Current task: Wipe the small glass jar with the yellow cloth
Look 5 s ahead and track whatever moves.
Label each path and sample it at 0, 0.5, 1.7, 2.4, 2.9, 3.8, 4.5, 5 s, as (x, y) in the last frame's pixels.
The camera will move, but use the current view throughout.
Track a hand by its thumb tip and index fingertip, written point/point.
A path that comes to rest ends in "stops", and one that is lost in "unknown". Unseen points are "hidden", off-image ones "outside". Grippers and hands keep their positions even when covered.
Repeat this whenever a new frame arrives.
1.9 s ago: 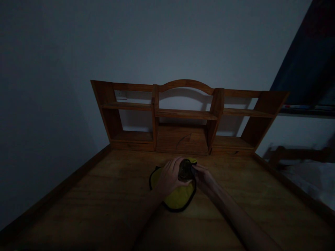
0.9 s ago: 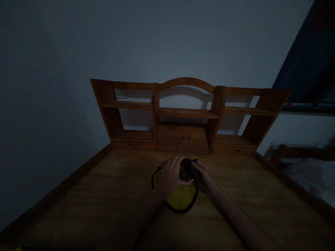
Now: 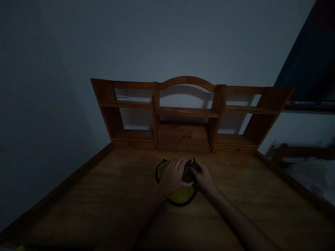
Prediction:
small glass jar: (186, 172) (186, 171) (186, 169) (186, 170) (185, 168) (183, 163) (184, 168) (186, 169)
left hand: (192, 181)/(189, 160) (192, 182)/(189, 160) (190, 179)/(188, 158) (193, 181)/(189, 159) (191, 177)/(185, 156) (190, 170)/(178, 152) (192, 178)/(188, 156) (192, 177)/(188, 157)
right hand: (190, 167)/(188, 161) (190, 168)/(188, 162) (191, 167)/(189, 159) (194, 165)/(189, 163) (193, 161)/(188, 161) (193, 166)/(187, 160) (189, 167)/(187, 160) (191, 165)/(187, 165)

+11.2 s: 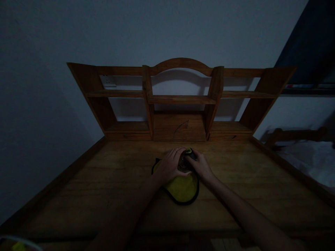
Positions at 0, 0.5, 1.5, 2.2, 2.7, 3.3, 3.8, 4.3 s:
left hand: (190, 173)/(187, 150) (190, 175)/(187, 151) (189, 172)/(187, 151) (185, 162)/(190, 151) (188, 169)/(186, 149) stops
right hand: (187, 156)/(185, 152) (187, 157)/(184, 153) (187, 161)/(184, 153) (185, 163)/(183, 157) (186, 158)/(184, 158) (186, 157)/(185, 155) (185, 161)/(184, 156) (187, 159)/(188, 164)

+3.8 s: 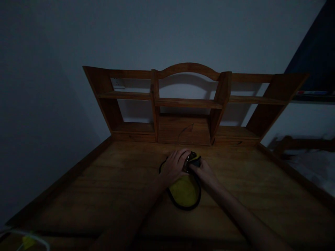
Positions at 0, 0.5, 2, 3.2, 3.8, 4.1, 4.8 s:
small glass jar: (186, 162) (186, 164) (183, 158) (184, 155) (186, 160) (188, 164) (190, 163)
yellow cloth with black trim: (183, 184) (183, 185) hidden (183, 173) (185, 173) (187, 174) (190, 177)
left hand: (194, 174)/(191, 152) (193, 175)/(191, 152) (189, 168)/(183, 148) (190, 162)/(182, 144) (190, 167)/(190, 149) (193, 173)/(195, 152) (193, 171)/(192, 151)
right hand: (189, 164)/(188, 160) (191, 163)/(193, 168) unknown

